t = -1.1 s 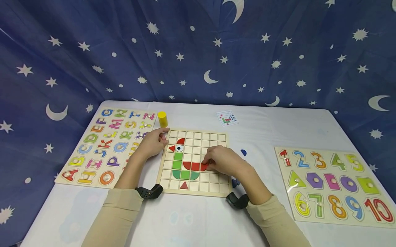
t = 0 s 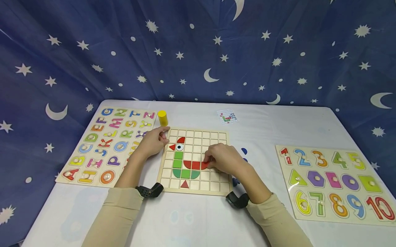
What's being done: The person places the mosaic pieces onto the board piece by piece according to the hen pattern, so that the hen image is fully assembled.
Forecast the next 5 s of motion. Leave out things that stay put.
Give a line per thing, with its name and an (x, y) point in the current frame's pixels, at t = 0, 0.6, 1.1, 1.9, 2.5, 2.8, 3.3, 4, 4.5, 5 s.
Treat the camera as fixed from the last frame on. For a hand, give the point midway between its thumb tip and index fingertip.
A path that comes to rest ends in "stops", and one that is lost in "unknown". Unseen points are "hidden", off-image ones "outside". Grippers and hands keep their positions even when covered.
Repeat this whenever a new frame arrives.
blue semicircle mosaic piece: (244, 151) (244, 151) (244, 151) (244, 151) (244, 151) (244, 150) (243, 150) (243, 147) (238, 141) (216, 148)
right hand: (205, 166) (206, 166) (206, 166) (223, 153) (206, 164) (212, 157) (241, 148) (242, 148) (235, 143) (216, 147)

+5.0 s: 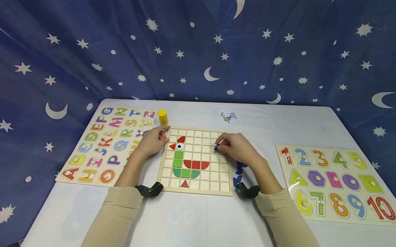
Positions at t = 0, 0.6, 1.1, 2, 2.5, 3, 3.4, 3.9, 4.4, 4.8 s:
blue semicircle mosaic piece: (217, 148) (206, 155) stops
right hand: (217, 146) (207, 154) (205, 156) (205, 157) (202, 158) (205, 158) (206, 158) (232, 154) (235, 153) (235, 151)

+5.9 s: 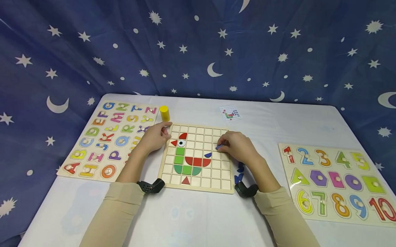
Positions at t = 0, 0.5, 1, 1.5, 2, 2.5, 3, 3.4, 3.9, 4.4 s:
blue semicircle mosaic piece: (247, 158) (247, 158) (247, 158) (247, 158) (247, 158) (247, 158) (246, 153) (244, 146) (242, 146) (235, 145)
right hand: (218, 147) (215, 148) (215, 148) (215, 148) (215, 148) (239, 149) (245, 152) (243, 148) (240, 147) (234, 145)

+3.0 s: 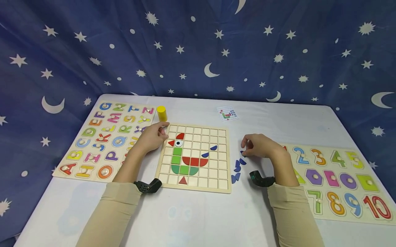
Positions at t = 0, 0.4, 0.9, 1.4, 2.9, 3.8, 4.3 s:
blue semicircle mosaic piece: (243, 153) (241, 146) (239, 146) (231, 145) (221, 149) stops
right hand: (242, 152) (240, 148) (237, 147) (231, 144) (222, 149) (227, 150) (241, 158)

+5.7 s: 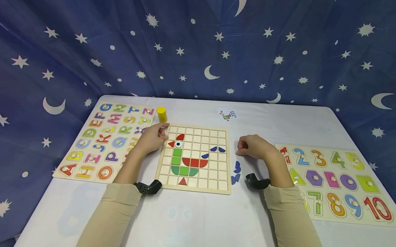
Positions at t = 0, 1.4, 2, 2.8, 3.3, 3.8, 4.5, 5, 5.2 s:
blue semicircle mosaic piece: (237, 153) (237, 147) (223, 147) (215, 155) stops
blue semicircle mosaic piece: (237, 165) (237, 165) (237, 165) (237, 165) (237, 165) (237, 165) (237, 165) (237, 158) (236, 156)
right hand: (238, 153) (234, 149) (223, 149) (216, 154) (215, 155) (214, 157) (229, 154) (236, 154) (235, 153)

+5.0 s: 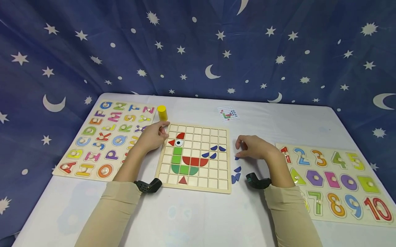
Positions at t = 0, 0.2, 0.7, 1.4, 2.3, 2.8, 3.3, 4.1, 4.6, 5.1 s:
blue semicircle mosaic piece: (237, 158) (237, 155) (237, 151) (234, 152) (234, 151) (234, 151) (236, 150) (232, 147) (225, 154) (222, 159)
right hand: (236, 153) (236, 153) (236, 154) (234, 152) (234, 153) (234, 152) (236, 152) (233, 149) (227, 156) (225, 159)

